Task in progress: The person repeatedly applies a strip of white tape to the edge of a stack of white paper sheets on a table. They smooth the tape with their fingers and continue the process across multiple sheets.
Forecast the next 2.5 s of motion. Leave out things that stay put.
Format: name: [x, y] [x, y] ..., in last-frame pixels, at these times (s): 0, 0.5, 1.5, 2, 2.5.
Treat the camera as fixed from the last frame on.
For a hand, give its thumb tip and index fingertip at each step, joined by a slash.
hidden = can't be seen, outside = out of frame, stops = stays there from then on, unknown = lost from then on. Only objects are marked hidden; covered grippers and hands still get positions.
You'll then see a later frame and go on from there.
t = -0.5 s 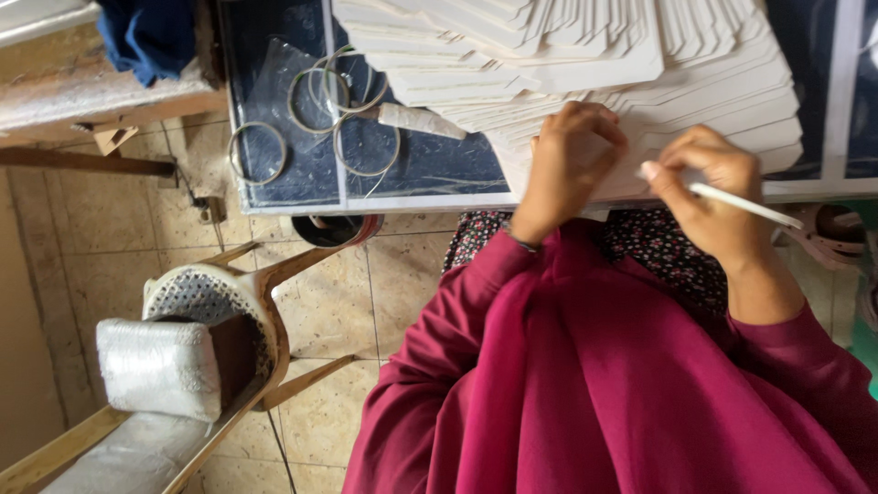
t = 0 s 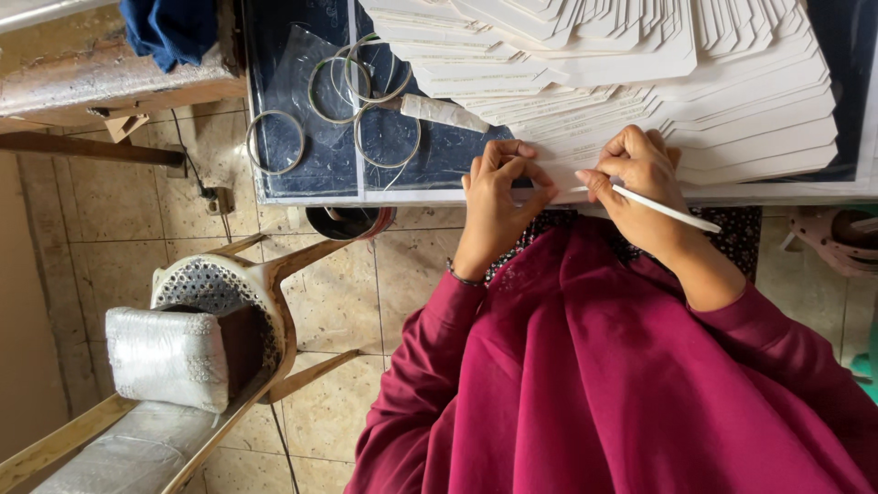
white tape roll: [665, 210] [787, 191] [765, 212] [788, 238] [821, 226]
fanned stack of white paper sheets: [634, 117] [634, 117] [640, 94] [633, 95] [633, 95]
left hand: [556, 194]/[545, 185] [563, 190]/[560, 187] [628, 230]/[616, 235] [658, 162]/[654, 158] [665, 165]/[649, 158]
right hand: [578, 170]/[600, 194] [674, 160]/[715, 176] [726, 125]/[718, 152] [734, 153]/[721, 137] [775, 144]/[752, 187]

